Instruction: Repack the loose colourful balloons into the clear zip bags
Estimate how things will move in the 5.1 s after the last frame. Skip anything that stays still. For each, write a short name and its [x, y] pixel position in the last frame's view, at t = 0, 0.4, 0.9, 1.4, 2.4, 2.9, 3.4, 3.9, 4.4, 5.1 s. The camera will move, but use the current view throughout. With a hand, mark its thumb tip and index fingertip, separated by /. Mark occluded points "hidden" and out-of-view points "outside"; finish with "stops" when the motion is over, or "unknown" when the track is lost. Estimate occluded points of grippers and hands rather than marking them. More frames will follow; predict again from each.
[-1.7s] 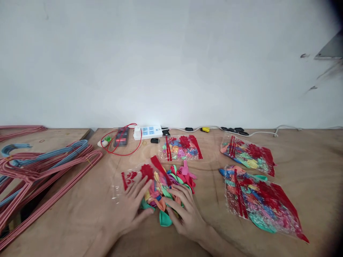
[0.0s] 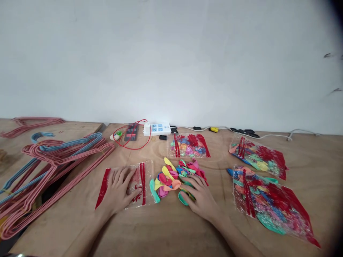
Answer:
clear zip bag with red print: [126, 186] [134, 176] [135, 174] [132, 181] [129, 175] [135, 171] [130, 167] [128, 168] [144, 182] [146, 184]
pile of colourful balloons: [178, 178] [178, 178] [178, 178] [178, 178] [178, 178] [178, 178] [184, 183] [188, 183] [197, 195] [195, 195]
left hand: [139, 188]/[136, 168] [147, 178]/[149, 165] [141, 176]/[147, 167] [145, 193]/[147, 166] [136, 174]/[138, 168] [144, 170]/[147, 164] [132, 165]/[134, 160] [134, 167]/[136, 161] [154, 184]/[157, 177] [149, 188]/[153, 170]
right hand: [184, 191]/[179, 186] [163, 186]/[157, 182] [156, 176]/[155, 178] [132, 194]/[127, 184] [168, 205]/[161, 200] [169, 201]/[164, 196] [144, 201]/[145, 200] [172, 173]/[172, 168] [189, 178]/[188, 168] [190, 173]/[186, 170]

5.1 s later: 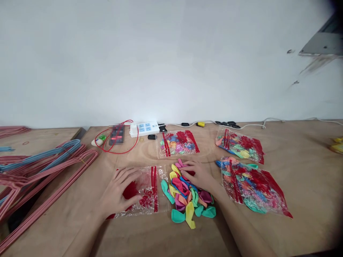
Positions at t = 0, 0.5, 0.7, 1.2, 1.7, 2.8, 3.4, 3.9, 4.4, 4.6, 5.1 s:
clear zip bag with red print: [137, 191] [138, 188] [139, 187] [138, 188] [136, 190] [138, 187] stops
pink balloon: [181, 164] [183, 159] [173, 166] [152, 190] hidden hidden hidden hidden hidden hidden hidden
left hand: [141, 194]/[143, 174] [144, 190]/[150, 188] [142, 188]/[147, 184] [143, 190]/[148, 186] [145, 194]/[148, 181] [147, 190]/[152, 186] [143, 186]/[148, 183] [141, 184]/[145, 182] [138, 184]/[141, 180] [139, 185]/[142, 183] [133, 183]/[136, 182]
right hand: [182, 171]/[177, 168] [188, 164]/[183, 157] [181, 166]/[175, 163] [151, 195]/[148, 190] [142, 190]/[140, 182] [172, 194]/[167, 186] [180, 180]/[177, 182] [177, 187]/[174, 187] [195, 177]/[192, 177] [199, 185]/[193, 180] [182, 216]/[174, 212]

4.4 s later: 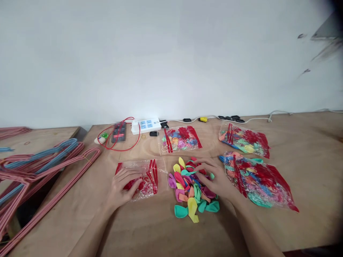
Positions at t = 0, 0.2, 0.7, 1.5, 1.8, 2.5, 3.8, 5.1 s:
clear zip bag with red print: [138, 180] [139, 181] [139, 182] [143, 186] stops
left hand: [140, 180]/[143, 176] [142, 181]/[145, 179] [135, 179]/[138, 178] [144, 186]/[147, 184] [144, 186]/[148, 184] [145, 187]/[148, 185] [146, 185]/[149, 183] [146, 184]/[150, 182]
right hand: [198, 172]/[195, 172] [202, 180]/[196, 175] [185, 211]/[177, 207] [187, 178]/[182, 177] [189, 174]/[181, 166] [182, 178]/[181, 180] [186, 166]/[178, 161] [184, 165]/[181, 162]

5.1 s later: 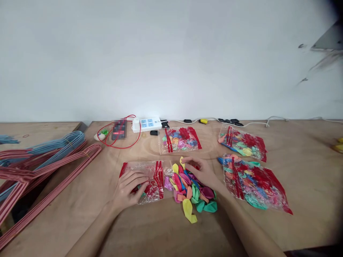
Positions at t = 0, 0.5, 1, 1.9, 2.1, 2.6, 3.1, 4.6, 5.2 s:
red balloon: hidden hidden [191, 163] [193, 165] [192, 164] [191, 159] [158, 176] hidden hidden
blue balloon: hidden hidden [180, 182] [180, 182] [180, 182] [180, 182] hidden [184, 174] [181, 175]
right hand: [185, 164]/[181, 161] [180, 174]/[180, 176] [190, 168]/[188, 167] [196, 163]/[191, 160] [198, 165]/[194, 167] [200, 166]/[193, 157] [169, 171]/[161, 173] [184, 170]/[181, 166] [179, 171]/[177, 167]

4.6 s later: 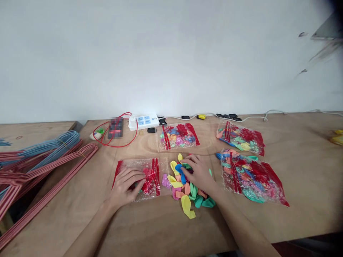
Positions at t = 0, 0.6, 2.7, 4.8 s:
clear zip bag with red print: [139, 180] [140, 180] [141, 184] [144, 187]
blue balloon: [182, 171] [179, 172] hidden [130, 176]
right hand: [182, 167]/[179, 163] [176, 168]/[175, 164] [162, 181]/[155, 185] [188, 172]/[181, 168]

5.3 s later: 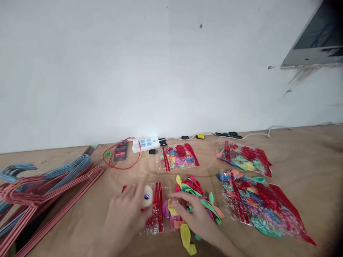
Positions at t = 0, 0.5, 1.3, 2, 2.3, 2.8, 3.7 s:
white earbud case: [147, 196] [169, 220] [172, 208] [169, 205] [169, 208] [173, 212] [174, 211]
left hand: [145, 197]/[146, 174] [172, 230]/[171, 202] [167, 204]/[168, 204] [167, 212]/[165, 206] [165, 214]/[165, 208] [170, 220]/[172, 213] [172, 220]/[175, 214]
right hand: [173, 202]/[168, 198] [171, 218]/[167, 213] [177, 210]/[172, 199] unknown

